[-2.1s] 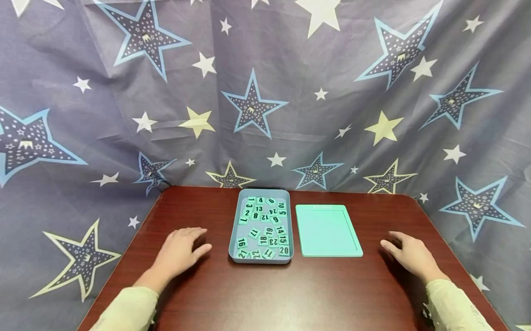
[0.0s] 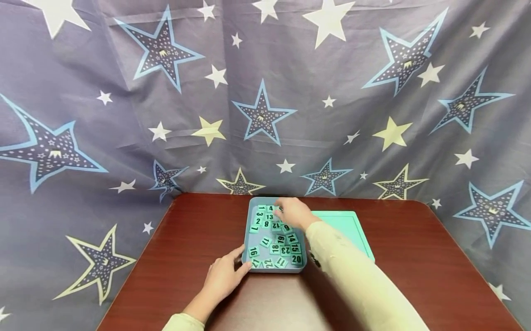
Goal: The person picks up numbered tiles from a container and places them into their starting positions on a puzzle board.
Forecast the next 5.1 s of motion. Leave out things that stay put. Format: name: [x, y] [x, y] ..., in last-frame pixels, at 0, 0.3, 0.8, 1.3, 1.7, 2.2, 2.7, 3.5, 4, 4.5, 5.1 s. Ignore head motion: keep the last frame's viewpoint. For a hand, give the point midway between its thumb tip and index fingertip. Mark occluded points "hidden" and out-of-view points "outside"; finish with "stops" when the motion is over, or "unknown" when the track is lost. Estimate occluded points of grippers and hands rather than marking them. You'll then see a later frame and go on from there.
green number 1 tile: [261, 209] hidden hidden hidden hidden [289, 199] [355, 230] [315, 219] stops
right hand: [268, 208] [252, 211] [251, 213] [265, 219] [261, 218] [285, 199] [345, 229] [308, 216] [309, 221] [310, 222] [332, 209]

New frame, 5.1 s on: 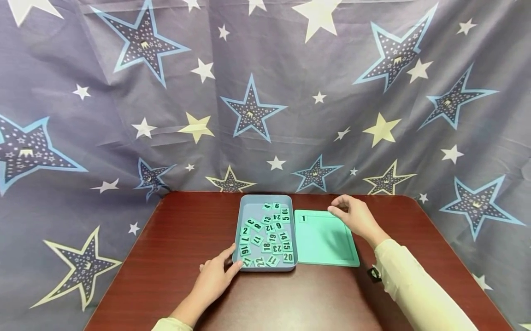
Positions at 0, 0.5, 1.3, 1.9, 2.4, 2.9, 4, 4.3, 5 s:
green number 2 tile: [246, 231] [246, 231] [246, 231] [246, 230] [253, 231] [253, 231] hidden hidden [326, 212]
right hand: [323, 207] [291, 225] [244, 226] [239, 228] [249, 225] [247, 230] [246, 229] [247, 225] [317, 210]

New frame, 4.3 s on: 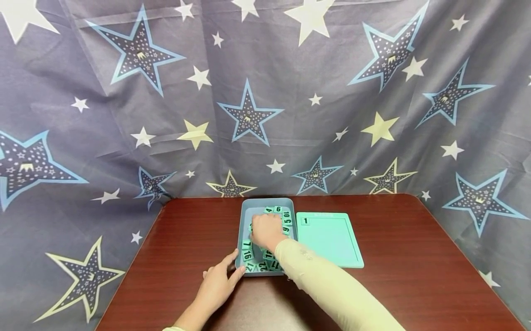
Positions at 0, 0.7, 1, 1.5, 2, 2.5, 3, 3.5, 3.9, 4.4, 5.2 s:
green number 2 tile: hidden [327, 214] [321, 220] [315, 220] stops
right hand: [249, 229] [318, 211] [313, 216] [308, 216] [307, 215] [306, 216] [300, 209] [273, 211] [247, 223] [242, 226] [247, 229]

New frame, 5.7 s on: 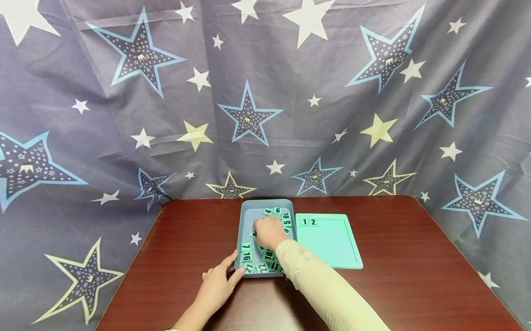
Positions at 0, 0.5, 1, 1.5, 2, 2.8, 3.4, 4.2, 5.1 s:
green number 3 tile: [255, 234] [257, 225] [329, 217] [325, 222] [321, 221] [321, 221] [321, 222] hidden [321, 222]
right hand: [250, 233] [251, 225] [322, 213] [319, 216] [317, 217] [318, 219] [318, 220] [272, 208] [257, 220]

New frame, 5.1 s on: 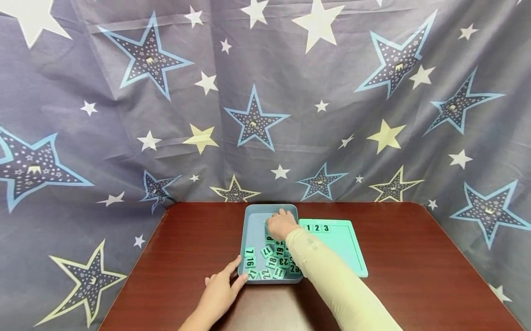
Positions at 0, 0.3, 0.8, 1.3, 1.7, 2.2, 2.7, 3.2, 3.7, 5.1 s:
green number 4 tile: [269, 222] [260, 234] [260, 241] [260, 242] [263, 234] [336, 220] [337, 228] [336, 227] [336, 228] hidden
right hand: [261, 224] [252, 233] [253, 238] [253, 239] [258, 230] [328, 217] [331, 224] [330, 224] [330, 225] [293, 229]

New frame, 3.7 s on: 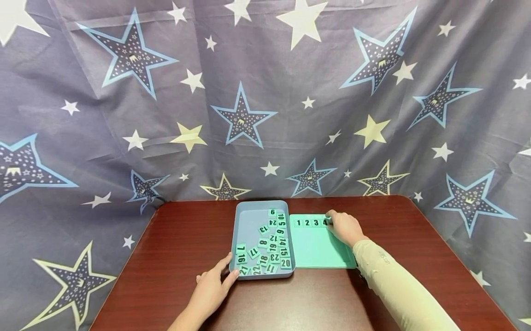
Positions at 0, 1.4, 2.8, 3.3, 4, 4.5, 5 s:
right hand: [320, 220] [283, 226] [261, 250] [277, 217] [278, 216] [276, 220] [270, 222]

